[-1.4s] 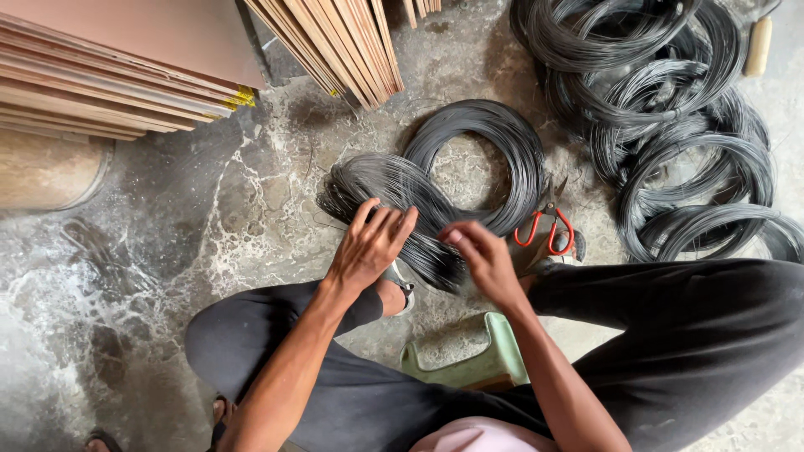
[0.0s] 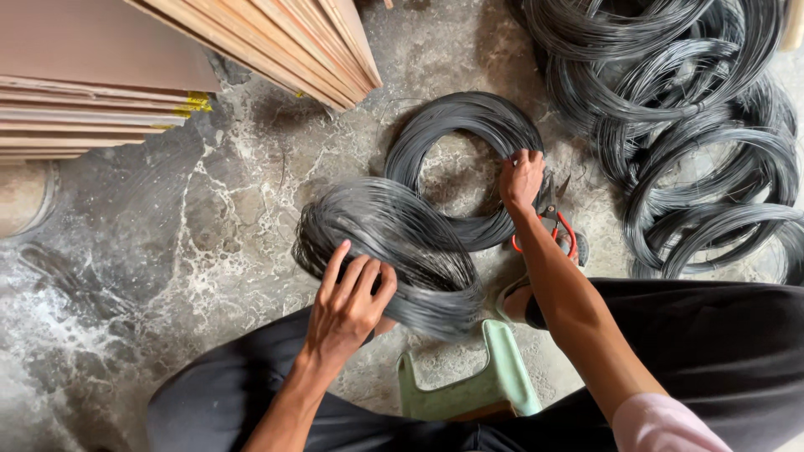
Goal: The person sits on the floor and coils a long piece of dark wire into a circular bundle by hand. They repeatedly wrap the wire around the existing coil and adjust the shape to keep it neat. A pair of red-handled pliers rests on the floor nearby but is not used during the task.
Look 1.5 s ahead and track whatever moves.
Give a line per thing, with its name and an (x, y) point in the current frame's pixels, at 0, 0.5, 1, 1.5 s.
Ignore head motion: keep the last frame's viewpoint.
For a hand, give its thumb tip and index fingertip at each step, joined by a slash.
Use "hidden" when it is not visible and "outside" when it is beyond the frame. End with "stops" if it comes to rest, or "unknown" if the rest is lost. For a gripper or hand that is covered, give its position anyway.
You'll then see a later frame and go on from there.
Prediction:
coil of dark wire: (387, 256) (378, 294) (399, 363) outside
left hand: (379, 270)/(384, 270) (384, 297)/(393, 285) (370, 318)/(389, 320) (397, 389)/(424, 414)
right hand: (506, 161)/(513, 162) (413, 299)/(409, 287) (387, 396)/(395, 334) outside

